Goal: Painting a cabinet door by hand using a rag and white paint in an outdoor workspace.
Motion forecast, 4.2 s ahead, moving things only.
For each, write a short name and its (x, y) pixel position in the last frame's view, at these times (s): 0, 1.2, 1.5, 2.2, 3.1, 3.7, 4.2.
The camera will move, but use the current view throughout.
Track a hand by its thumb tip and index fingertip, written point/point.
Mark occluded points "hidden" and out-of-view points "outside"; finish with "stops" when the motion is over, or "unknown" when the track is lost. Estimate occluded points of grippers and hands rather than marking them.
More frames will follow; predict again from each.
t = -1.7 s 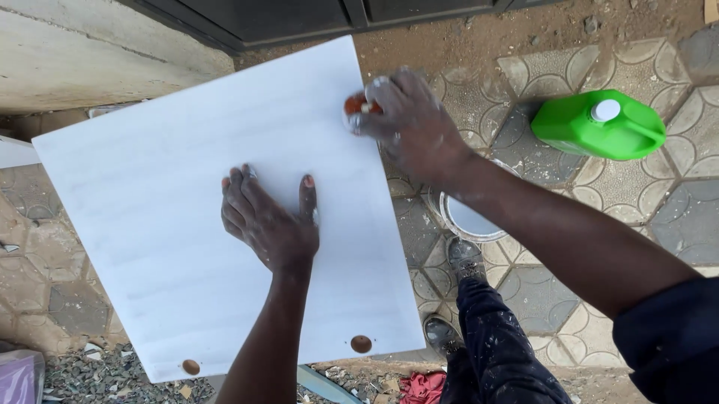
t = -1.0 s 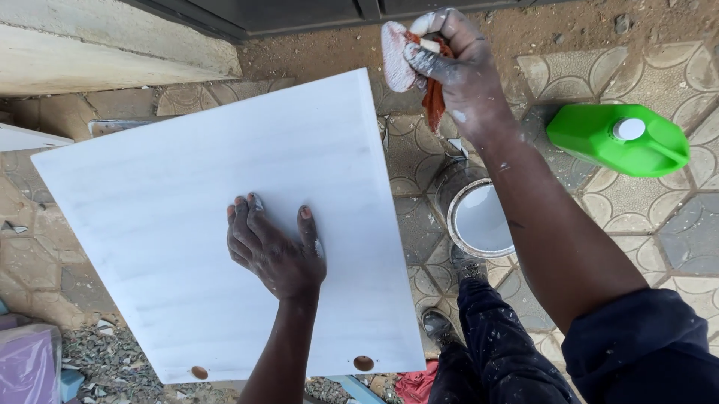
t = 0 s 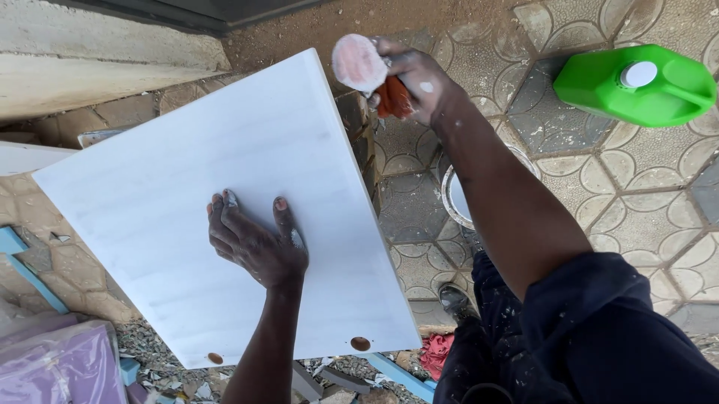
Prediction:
white cabinet door: (238, 219) (239, 204) (244, 210) (224, 221) (218, 230) (229, 216) (228, 209)
paint-soaked orange rag: (371, 74) (388, 190) (425, 291) (351, 163) (444, 273) (350, 84) (391, 223)
left hand: (277, 200)/(227, 193) (273, 203)/(235, 195) (271, 200)/(231, 195) (268, 204)/(222, 200) (271, 203)/(214, 197) (267, 198)/(222, 193) (261, 202)/(222, 199)
right hand: (383, 73)/(364, 57) (377, 180)/(364, 181) (412, 281)/(397, 281) (359, 177)/(375, 182) (439, 274)/(431, 251) (342, 78)/(320, 62) (383, 223)/(366, 222)

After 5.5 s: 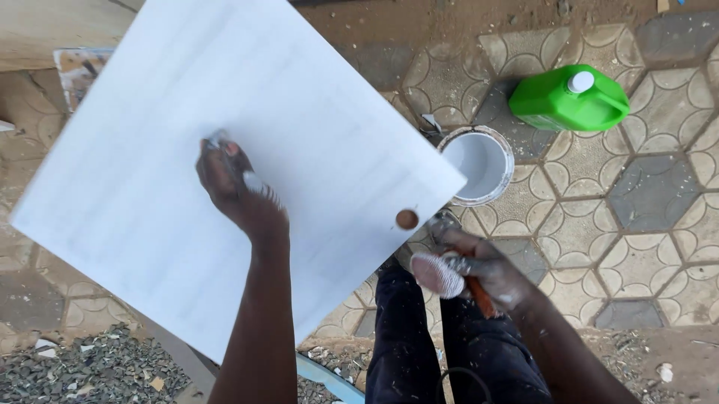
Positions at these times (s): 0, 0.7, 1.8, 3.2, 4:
white cabinet door: (234, 168) (222, 169) (307, 181) (307, 181) (260, 152)
paint-soaked orange rag: (449, 278) (415, 210) (466, 153) (492, 175) (430, 183)
left hand: (229, 144)/(225, 135) (226, 141)/(227, 139) (451, 190)/(435, 178) (444, 203)/(448, 199) (324, 108)/(321, 157)
right hand: (446, 264)/(430, 230) (425, 198)/(414, 174) (464, 156)/(463, 155) (491, 164)/(488, 170) (433, 182)/(433, 163)

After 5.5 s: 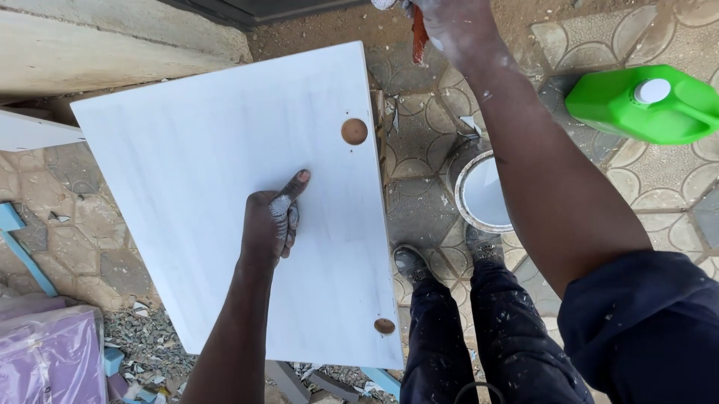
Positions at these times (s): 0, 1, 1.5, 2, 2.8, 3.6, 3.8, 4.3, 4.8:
white cabinet door: (253, 208) (276, 231) (248, 217) (230, 220) (266, 255) (275, 249) (271, 232) (257, 212) (255, 217)
paint-soaked orange rag: (411, 20) (401, 219) (399, 267) (347, 35) (402, 369) (417, 362) (402, 320) (372, 153) (360, 2)
left hand: (309, 171)/(287, 225) (318, 186)/(318, 192) (315, 179)/(298, 221) (308, 181)/(279, 223) (314, 208)/(299, 233) (325, 221)/(301, 232) (326, 218)/(296, 221) (323, 206)/(292, 212) (315, 206)/(288, 214)
right hand: (386, 31)/(383, 9) (400, 232)/(403, 222) (410, 275)/(402, 270) (360, 60)/(365, 48) (407, 367)/(401, 371) (419, 371)/(417, 359) (410, 321)/(405, 316) (382, 154)/(380, 152) outside

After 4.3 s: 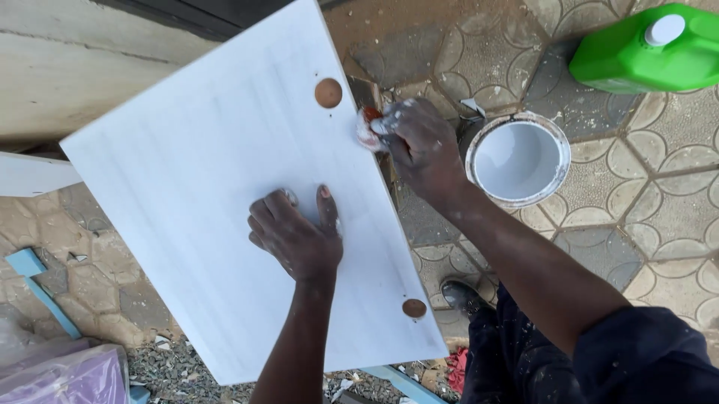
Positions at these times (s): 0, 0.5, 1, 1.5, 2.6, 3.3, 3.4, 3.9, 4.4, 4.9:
white cabinet door: (258, 208) (253, 211) (247, 187) (267, 185) (275, 251) (270, 245) (266, 257) (284, 307) (282, 291) (289, 280)
paint-soaked orange rag: (372, 127) outside (392, 32) (408, 137) (463, 378) (467, 307) (471, 312) (490, 349) (491, 343) (500, 331)
left hand: (326, 190)/(295, 204) (318, 191)/(291, 206) (335, 197)/(303, 210) (342, 195)/(307, 210) (333, 199)/(298, 217) (270, 275)/(275, 276) (330, 366)/(346, 372) (367, 347)/(379, 328) (353, 337)/(375, 312) (375, 325)/(382, 307)
right hand: (382, 126)/(380, 124) outside (394, 11)/(388, 10) (399, 120)/(382, 118) (456, 362)/(440, 357) (457, 294)/(467, 305) (465, 295)/(467, 308) (494, 345)/(479, 327) (489, 337)/(477, 320) (491, 320)/(483, 306)

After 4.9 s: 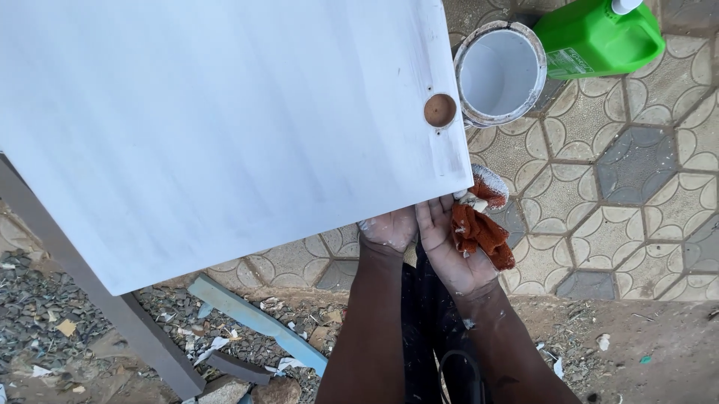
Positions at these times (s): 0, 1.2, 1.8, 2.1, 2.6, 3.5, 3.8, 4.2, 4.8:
white cabinet door: (230, 101) (199, 83) (257, 18) outside outside outside stops
paint-soaked orange rag: (481, 215) (443, 218) (411, 73) (409, 189) (436, 46) (506, 79) (477, 78) (476, 78) (494, 110)
left hand: (332, 203)/(350, 178) (320, 231)/(337, 201) (371, 16)/(371, 29) outside/(368, 47) (365, 9)/(366, 55) (527, 158)/(520, 196) (483, 131)/(483, 134) (479, 115)/(463, 117) (454, 127)/(472, 127)
right hand: (472, 206)/(468, 188) (451, 212)/(424, 198) (409, 53)/(382, 45) (399, 174)/(378, 175) (435, 49)/(437, 30) (507, 90)/(513, 95) (479, 83)/(478, 79) (476, 85)/(474, 83) (492, 108)/(488, 103)

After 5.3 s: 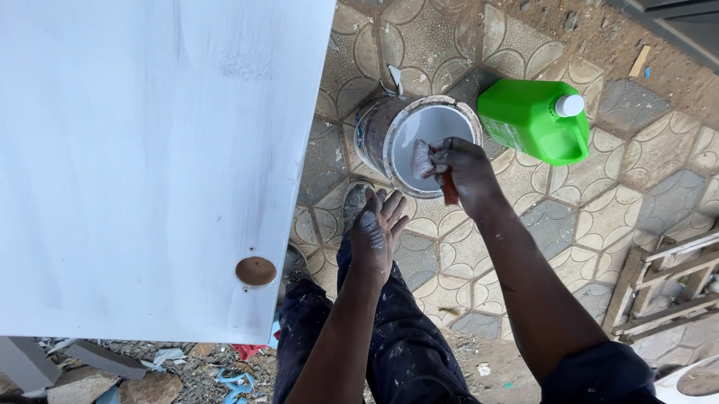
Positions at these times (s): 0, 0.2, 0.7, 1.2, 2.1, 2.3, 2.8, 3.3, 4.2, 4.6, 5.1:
white cabinet door: (135, 146) (135, 146) (135, 146) (15, 88) outside outside outside outside outside outside outside
paint-soaked orange rag: (431, 166) (429, 186) (391, 204) (297, 353) outside outside outside (299, 263) (262, 314) outside outside
left hand: (369, 194)/(388, 190) (373, 197)/(384, 194) (274, 227)/(261, 274) (239, 83)/(208, 102) (221, 59)/(60, 122) (226, 55)/(63, 103) (240, 70)/(107, 118) (211, 81)/(147, 136) (200, 77)/(90, 137) (181, 60)/(57, 151) (175, 32)/(19, 130)
right hand: (434, 161)/(430, 153) (425, 182)/(429, 179) (394, 198)/(412, 183) (294, 348)/(297, 334) outside outside outside (283, 238)/(266, 232) (283, 322)/(255, 331) outside outside

